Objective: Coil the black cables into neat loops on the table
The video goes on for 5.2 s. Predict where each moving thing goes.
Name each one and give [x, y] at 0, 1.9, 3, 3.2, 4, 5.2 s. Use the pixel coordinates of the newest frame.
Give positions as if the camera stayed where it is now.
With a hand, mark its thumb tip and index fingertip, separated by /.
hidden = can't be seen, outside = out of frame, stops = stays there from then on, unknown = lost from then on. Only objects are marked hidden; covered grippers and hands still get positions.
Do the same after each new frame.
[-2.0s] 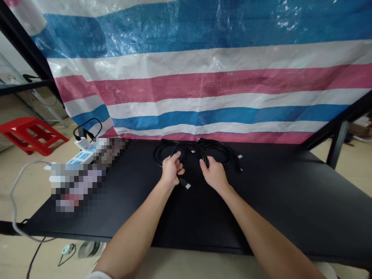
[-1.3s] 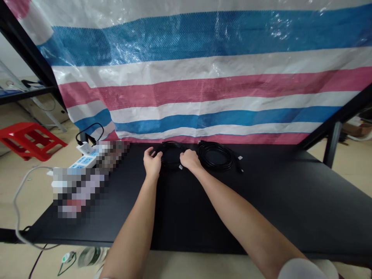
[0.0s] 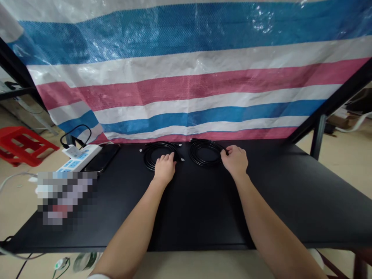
black cable: [208, 153] [197, 150] [198, 147] [198, 145] [199, 143] [212, 139]
left hand: [173, 162]/[175, 154] [162, 145]/[160, 158] [128, 148]/[133, 148] [125, 150]/[130, 153] [118, 152]/[122, 156] [139, 145]/[140, 158]
right hand: [222, 150]/[222, 151] [238, 146]/[239, 147] [274, 145]/[268, 146] [269, 143]/[265, 146] unknown

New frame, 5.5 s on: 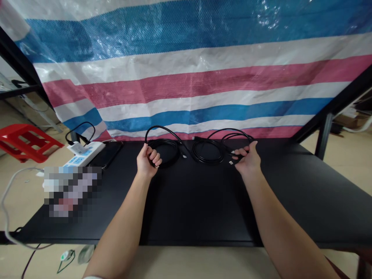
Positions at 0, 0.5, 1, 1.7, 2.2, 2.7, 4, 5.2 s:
black cable: [209, 139] [206, 139] [214, 140] [204, 151] [199, 154] [195, 158] [192, 163] [190, 168]
left hand: [146, 142]/[145, 156] [160, 141]/[161, 158] [170, 143]/[169, 164] [190, 161]/[189, 166] [189, 164]/[181, 156] [185, 154]/[179, 158] [182, 158]/[179, 154] [190, 167]/[176, 170]
right hand: [257, 134]/[246, 149] [194, 166]/[215, 151] [229, 139]/[234, 147] [219, 142]/[221, 162] [218, 144]/[214, 166] [209, 157]/[212, 172] [197, 153]/[198, 149] [204, 161]/[203, 168]

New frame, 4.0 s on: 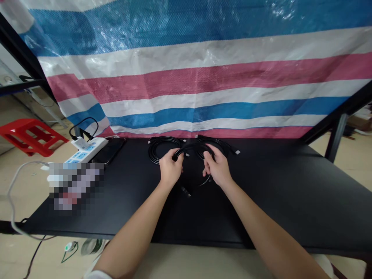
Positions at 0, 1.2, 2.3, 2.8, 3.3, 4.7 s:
black cable: [195, 161] [193, 166] [191, 166] [183, 162] [162, 147] [163, 148]
left hand: [184, 155]/[182, 152] [193, 165]/[178, 168] [190, 168]/[180, 168] [180, 154]/[173, 155] [153, 147]/[147, 138] [169, 159]/[172, 157]
right hand: [201, 151]/[202, 147] [208, 160]/[207, 167] [192, 164]/[206, 169] [189, 155]/[196, 161] [169, 136]/[175, 142] [170, 141]/[170, 138]

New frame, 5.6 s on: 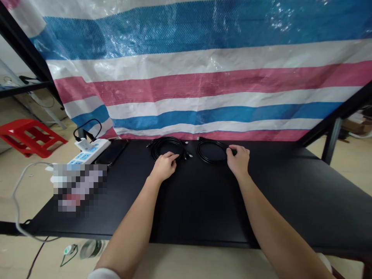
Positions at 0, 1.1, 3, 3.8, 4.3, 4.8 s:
black cable: [213, 151] [217, 148] [210, 165] [205, 139] [207, 140] [203, 139]
left hand: [173, 161]/[180, 156] [175, 151]/[172, 145] [175, 149]/[174, 163] [139, 141]/[139, 146] [123, 148]/[122, 150] [122, 147]/[120, 148]
right hand: [227, 149]/[226, 148] [232, 145]/[233, 141] [227, 154]/[226, 146] [260, 147]/[265, 147] [280, 148]/[287, 152] [234, 147]/[263, 142]

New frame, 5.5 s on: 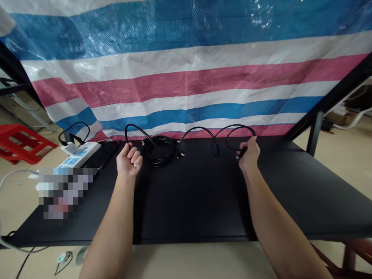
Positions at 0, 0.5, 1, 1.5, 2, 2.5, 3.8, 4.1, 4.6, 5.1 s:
black cable: [198, 138] [200, 133] [206, 136] [204, 134] [203, 135] [209, 144] [191, 163] [191, 164] [190, 165] [188, 167]
left hand: [127, 145]/[129, 146] [132, 144]/[133, 146] [148, 143]/[149, 147] [154, 145]/[156, 146] [159, 144]/[163, 153] [187, 160]/[185, 163] [186, 159]/[177, 162] [185, 157]/[176, 159] [179, 153]/[176, 154] [183, 156]/[172, 161]
right hand: [250, 133]/[246, 144] [218, 141]/[237, 137] [244, 132]/[240, 141] [214, 144]/[225, 145] [208, 142]/[217, 148] [230, 131]/[226, 150] [196, 150]/[199, 156] [199, 146]/[201, 159] [194, 161]/[198, 157] [193, 161]/[196, 160]

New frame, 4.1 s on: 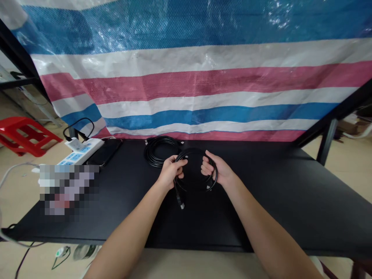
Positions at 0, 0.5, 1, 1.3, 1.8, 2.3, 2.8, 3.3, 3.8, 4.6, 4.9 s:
black cable: [196, 167] [194, 167] [193, 170] [194, 168] [191, 158] [165, 152] [159, 148] [158, 150] [176, 155] [215, 152] [216, 153]
left hand: [190, 159]/[180, 161] [183, 154]/[180, 156] [188, 158]/[176, 162] [186, 161]/[179, 159] [187, 157]/[173, 162] [157, 149]/[150, 145] [153, 155]/[153, 150] [167, 163]/[170, 162] [144, 150]/[147, 151] [158, 153]/[159, 154] [158, 153]/[160, 153]
right hand: [205, 149]/[207, 162] [199, 165]/[203, 160] [198, 164]/[201, 163] [199, 161]/[209, 165] [197, 153]/[202, 159] [178, 147]/[181, 152] [171, 145]/[171, 145] [168, 148]/[166, 149] [182, 163]/[186, 167] [230, 150]/[227, 149] [230, 150]/[230, 153]

